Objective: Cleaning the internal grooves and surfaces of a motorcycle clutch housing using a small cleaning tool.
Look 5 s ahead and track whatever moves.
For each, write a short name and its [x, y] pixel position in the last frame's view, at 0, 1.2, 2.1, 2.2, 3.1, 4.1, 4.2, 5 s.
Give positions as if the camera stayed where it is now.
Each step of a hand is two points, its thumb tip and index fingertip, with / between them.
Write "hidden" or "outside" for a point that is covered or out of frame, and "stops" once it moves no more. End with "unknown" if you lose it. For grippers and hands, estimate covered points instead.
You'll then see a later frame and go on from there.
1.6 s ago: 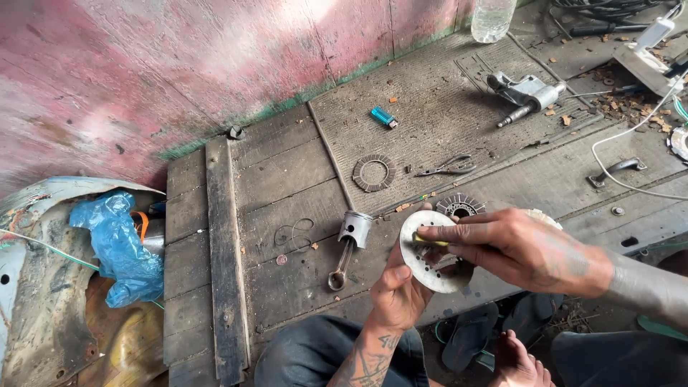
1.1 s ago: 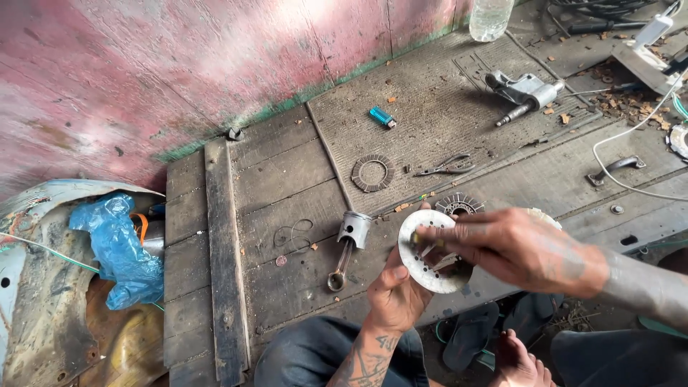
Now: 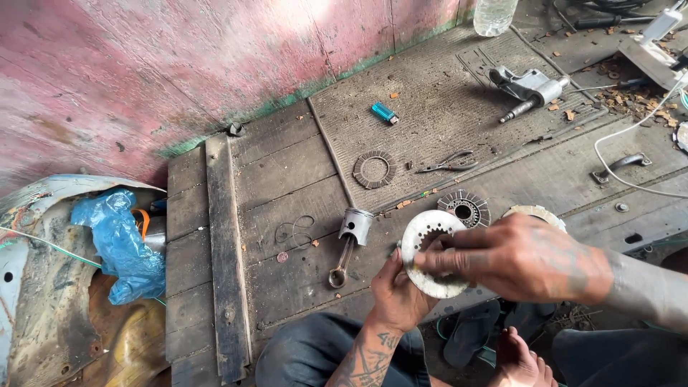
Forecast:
small yellow wire brush: [457, 262] [469, 220] [467, 222] [461, 246] [461, 238] [461, 240] [464, 222] [454, 236]
left hand: [397, 252]/[438, 234] [415, 291]/[409, 198] [410, 272]/[425, 207] [408, 272]/[419, 203] [396, 256]/[427, 203] [403, 258]/[426, 202] [401, 256]/[428, 211] [403, 255]/[439, 217]
right hand: [466, 273]/[418, 263] [464, 230]/[434, 202] [462, 236]/[424, 202] [459, 257]/[421, 239] [462, 249]/[422, 233] [458, 251]/[421, 237] [460, 235]/[420, 205] [457, 250]/[415, 233]

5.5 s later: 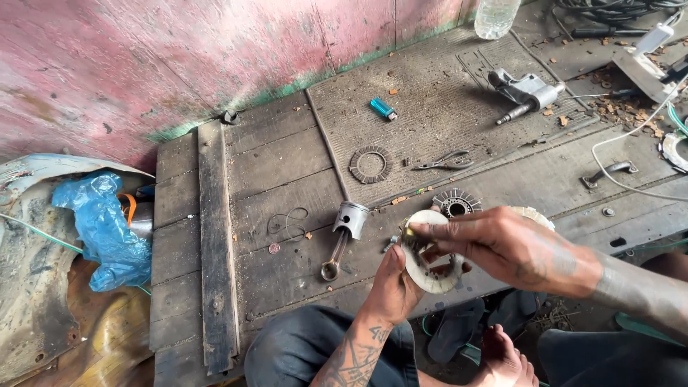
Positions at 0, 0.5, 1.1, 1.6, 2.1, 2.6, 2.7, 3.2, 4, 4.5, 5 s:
toothed steel clutch plate: [432, 250] [426, 248] [413, 243] [408, 241] [417, 246] [419, 246] [419, 246] [420, 248] [420, 249] stops
small yellow wire brush: [454, 236] [451, 237] [481, 192] [480, 205] [467, 203] [471, 199] [466, 207] [472, 202] [474, 209] [468, 219] [470, 223]
left hand: [394, 248]/[440, 220] [380, 242]/[426, 215] [376, 236]/[424, 196] [366, 236]/[399, 193] [380, 238]/[411, 201] [384, 237]/[420, 203] [383, 237]/[417, 204] [382, 231]/[426, 207] [380, 230]/[423, 205] [380, 230]/[423, 208] [378, 233]/[424, 210]
right hand: [455, 249]/[417, 231] [456, 249]/[412, 228] [477, 200]/[468, 181] [455, 221]/[448, 205] [437, 233]/[430, 217] [438, 228]/[431, 212] [435, 238]/[428, 224] [439, 233]/[429, 219] [443, 233]/[433, 218] [437, 240]/[426, 227] [449, 244]/[427, 235]

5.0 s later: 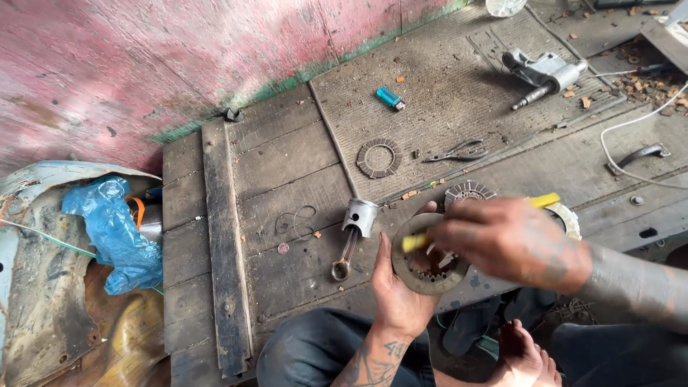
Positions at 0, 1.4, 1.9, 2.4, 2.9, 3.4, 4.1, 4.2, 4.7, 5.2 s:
toothed steel clutch plate: [430, 254] [433, 255] [432, 256] [434, 255] [431, 253] [432, 255] [428, 256] [427, 253] [400, 239] [398, 242]
small yellow wire brush: [479, 221] [472, 238] [475, 236] [482, 220] [499, 184] [486, 198] [469, 221] [474, 202] [496, 194] [491, 211]
left hand: [384, 233]/[431, 208] [396, 233]/[442, 209] [396, 234]/[438, 209] [395, 234]/[435, 208] [392, 231]/[436, 205] [391, 236]/[435, 208] [391, 245]/[431, 207] [388, 244]/[430, 205] [356, 232]/[388, 192] [357, 239]/[393, 196]
right hand: [458, 245]/[434, 235] [446, 267]/[427, 256] [448, 263]/[428, 255] [451, 243]/[428, 231] [457, 213]/[445, 200] [446, 233]/[441, 225] [443, 261]/[427, 250] [443, 238]/[435, 226] [468, 212]/[463, 202] [455, 240]/[441, 225]

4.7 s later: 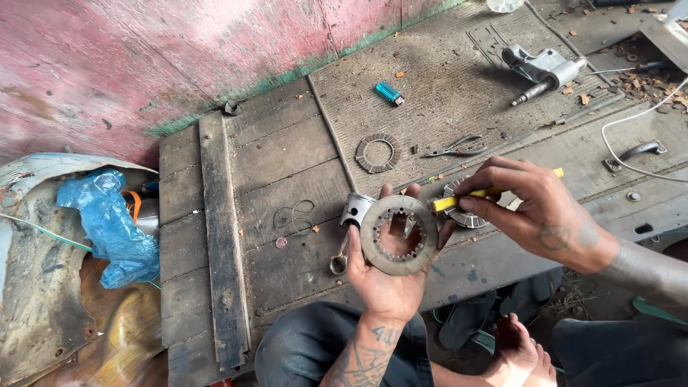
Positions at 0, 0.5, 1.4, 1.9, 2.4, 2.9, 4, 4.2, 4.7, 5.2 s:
toothed steel clutch plate: [399, 234] [397, 237] [403, 239] [406, 242] [408, 243] [407, 242] [414, 245] [415, 247] [418, 247] [421, 250]
small yellow wire brush: [495, 189] [490, 206] [485, 212] [489, 206] [499, 196] [499, 197] [498, 189] stops
left hand: [354, 227]/[387, 187] [356, 234]/[391, 191] [364, 234]/[401, 194] [367, 234]/[406, 195] [369, 233]/[411, 198] [368, 234]/[407, 197] [375, 235]/[416, 201] [375, 236]/[417, 201] [379, 236]/[421, 203] [382, 236]/[425, 206]
right hand: [466, 207]/[462, 197] [454, 235]/[440, 220] [454, 243]/[438, 227] [456, 238]/[439, 224] [460, 230]/[445, 218] [462, 231]/[441, 219] [465, 222]/[441, 206] [459, 226]/[439, 212] [462, 219]/[446, 206] [463, 221]/[443, 206]

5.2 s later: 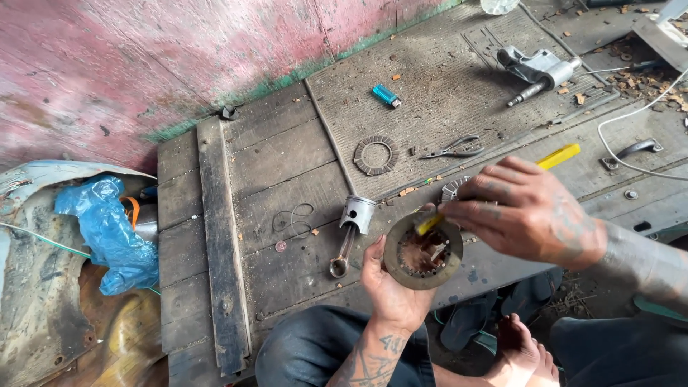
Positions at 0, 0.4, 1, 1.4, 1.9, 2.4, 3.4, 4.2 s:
toothed steel clutch plate: [423, 250] [425, 251] [427, 252] [429, 252] [420, 246] [419, 245] [431, 216] [411, 243]
small yellow wire brush: [497, 189] [482, 208] [489, 200] [476, 213] [518, 158] [474, 220] [493, 199] [505, 203]
left hand: [383, 238]/[425, 207] [384, 238]/[429, 208] [390, 238]/[432, 208] [390, 238]/[433, 210] [388, 239]/[420, 200] [389, 237]/[414, 208] [403, 231]/[408, 218] [410, 291]/[385, 191]
right hand: [464, 221]/[443, 207] [453, 240]/[432, 227] [455, 233]/[435, 222] [456, 249]/[429, 235] [519, 135]/[496, 145] [454, 236]/[456, 232] [469, 218]/[466, 212] [481, 212]/[488, 215]

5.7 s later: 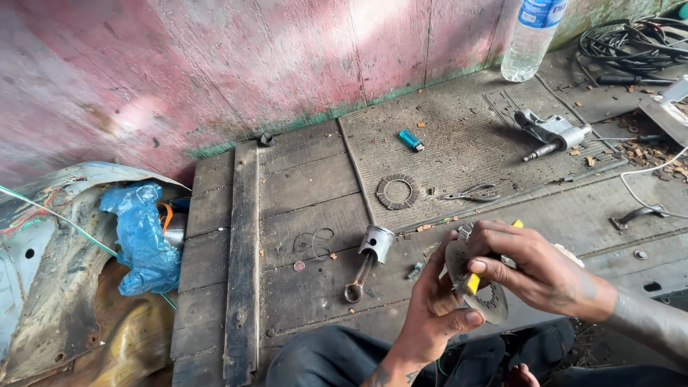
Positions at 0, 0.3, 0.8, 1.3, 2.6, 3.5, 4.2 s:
small yellow wire brush: [492, 258] [491, 253] [487, 254] [488, 237] [492, 260] stops
left hand: [480, 320]/[458, 237] [484, 322]/[472, 243] [486, 322]/[472, 240] [485, 319]/[472, 244] [484, 317]/[470, 243] [470, 296]/[464, 239] [470, 296]/[458, 240]
right hand: [472, 269]/[475, 273] [469, 261]/[465, 266] [472, 255]/[473, 257] [474, 236]/[480, 245] [475, 261]/[469, 267] [475, 261]/[480, 270] [474, 256]/[470, 261]

